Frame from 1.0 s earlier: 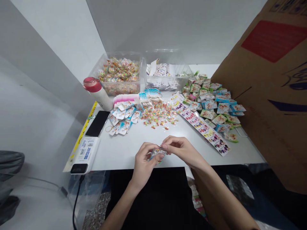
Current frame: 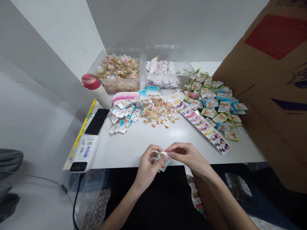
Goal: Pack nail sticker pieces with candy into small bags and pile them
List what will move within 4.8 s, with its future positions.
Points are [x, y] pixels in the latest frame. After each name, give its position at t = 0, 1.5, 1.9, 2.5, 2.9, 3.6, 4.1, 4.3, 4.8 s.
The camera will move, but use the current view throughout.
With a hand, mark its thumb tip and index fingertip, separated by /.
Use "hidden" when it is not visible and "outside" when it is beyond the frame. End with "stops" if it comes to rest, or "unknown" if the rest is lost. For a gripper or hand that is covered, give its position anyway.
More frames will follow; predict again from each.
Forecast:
nail sticker strip: [200, 123] [199, 122] [198, 116] [167, 137] [158, 157] [162, 170] [165, 167] [165, 170] [156, 140]
left hand: [167, 157]/[162, 154] [154, 146]/[154, 141] [155, 146]/[156, 142] [172, 147]/[173, 141] [159, 151]/[156, 155] [151, 141]/[158, 142] [155, 143]/[154, 141] [156, 143]/[154, 139] [157, 146]/[158, 139]
right hand: [168, 154]/[166, 153] [201, 112]/[204, 111] [207, 114]/[205, 115] [174, 138]/[177, 122] [164, 153]/[160, 148] [164, 145]/[159, 146] [163, 154]/[156, 143] [163, 153]/[156, 145] [157, 148]/[159, 142]

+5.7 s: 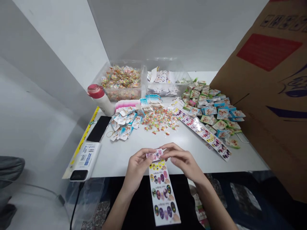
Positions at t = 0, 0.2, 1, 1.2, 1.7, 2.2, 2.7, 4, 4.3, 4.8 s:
nail sticker strip: [161, 184] [163, 181] [156, 149] [159, 145] [158, 170] [159, 165] [163, 156] [159, 156] [157, 153] [152, 151]
left hand: [155, 155]/[155, 152] [159, 156]/[157, 147] [157, 153]/[160, 151] [153, 153]/[161, 151] [154, 154]/[155, 148] [150, 152]/[153, 144] [154, 154]/[160, 151] [159, 153]/[157, 146] [149, 149]/[155, 147] [153, 148]/[151, 146]
right hand: [169, 159]/[161, 158] [165, 156]/[162, 149] [164, 160]/[162, 158] [164, 155]/[166, 147] [169, 160]/[158, 157] [165, 165]/[159, 154] [165, 159]/[162, 157] [165, 151]/[161, 150] [169, 161]/[156, 154] [167, 133]/[168, 131]

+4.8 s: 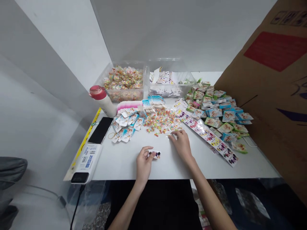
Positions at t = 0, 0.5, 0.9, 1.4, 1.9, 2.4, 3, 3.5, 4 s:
nail sticker strip: [154, 155] [156, 154] [162, 153] [162, 155] [166, 154] [163, 160] [161, 164] hidden hidden
small blue and white packet: [127, 135] [127, 135] [127, 135] [128, 144] [152, 161] [157, 170] [161, 171] [160, 168] [162, 171]
small wrapped candy: [169, 135] [161, 152] hidden hidden hidden hidden hidden hidden hidden
left hand: [156, 151]/[153, 149] [154, 151]/[154, 151] [141, 145]/[140, 140] [133, 146]/[129, 141] [159, 162]/[155, 161] [166, 166]/[165, 161] [163, 164]/[154, 152] [167, 168]/[162, 157] [167, 170]/[161, 163]
right hand: [170, 135]/[171, 134] [160, 152]/[161, 148] [167, 152]/[166, 153] [167, 153]/[165, 155] [171, 151]/[167, 152] [165, 158]/[164, 153] [168, 165]/[161, 166] [169, 163]/[166, 163] [168, 167]/[164, 168]

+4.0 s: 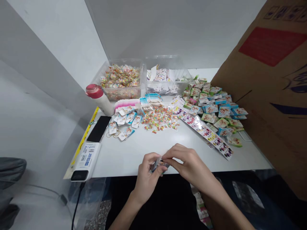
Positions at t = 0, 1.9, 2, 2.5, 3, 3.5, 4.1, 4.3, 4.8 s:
small blue and white packet: [159, 165] [229, 107] [228, 106] [228, 106] hidden hidden hidden hidden hidden
nail sticker strip: [203, 128] [203, 128] [203, 128] [195, 123] [168, 157] [155, 170] [161, 188] [159, 184] [159, 139]
left hand: [164, 164]/[159, 157] [155, 149]/[153, 143] [154, 149]/[153, 144] [154, 150]/[154, 145] [166, 154]/[167, 151] [157, 154]/[161, 156] [146, 148]/[160, 149] [153, 150]/[157, 146] [158, 156]/[160, 148]
right hand: [165, 161]/[161, 162] [224, 103]/[231, 98] [212, 113]/[212, 111] [204, 122]/[203, 122] [171, 148]/[169, 133] [162, 154]/[160, 149] [173, 155]/[160, 156] [170, 161]/[158, 153] [161, 151]/[160, 145]

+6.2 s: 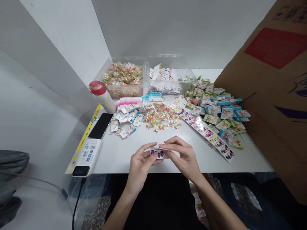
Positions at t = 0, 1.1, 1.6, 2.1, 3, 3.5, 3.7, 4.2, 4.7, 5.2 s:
nail sticker strip: [157, 154] [149, 148] [151, 146] [160, 148] [168, 146] [164, 153] [162, 154] [159, 156] hidden hidden
small blue and white packet: [128, 131] [128, 131] [128, 131] [128, 131] [152, 151] [158, 160] [160, 161] [159, 160] [159, 161] [160, 163]
small wrapped candy: [156, 130] [159, 133] [155, 146] hidden hidden hidden hidden hidden hidden hidden
left hand: [158, 153]/[157, 144] [147, 145]/[144, 141] [151, 147]/[149, 143] [148, 143]/[146, 136] [155, 146]/[153, 149] [166, 163]/[166, 162] [166, 160]/[167, 160] [161, 156]/[153, 143] [163, 161]/[162, 158] [164, 161]/[156, 151]
right hand: [166, 150]/[160, 146] [161, 131]/[159, 130] [156, 144]/[153, 144] [161, 149]/[162, 147] [170, 147]/[168, 145] [167, 153]/[166, 149] [165, 152]/[166, 152] [167, 155]/[161, 155] [165, 156]/[163, 155] [162, 155]/[165, 158]

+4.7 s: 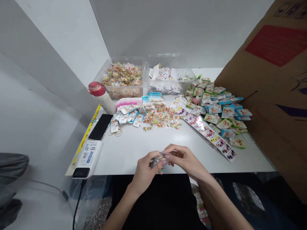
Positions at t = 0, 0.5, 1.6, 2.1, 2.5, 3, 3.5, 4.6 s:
small blue and white packet: [160, 162] [161, 164] hidden [225, 102] hidden hidden hidden hidden
nail sticker strip: [205, 128] [205, 128] [205, 128] [200, 125] [210, 112] [168, 153] [163, 179] [162, 140]
left hand: [164, 162]/[163, 159] [164, 163]/[156, 152] [157, 150]/[155, 142] [158, 151]/[156, 143] [162, 151]/[163, 147] [163, 152]/[163, 156] [159, 150]/[161, 152] [163, 155]/[164, 146]

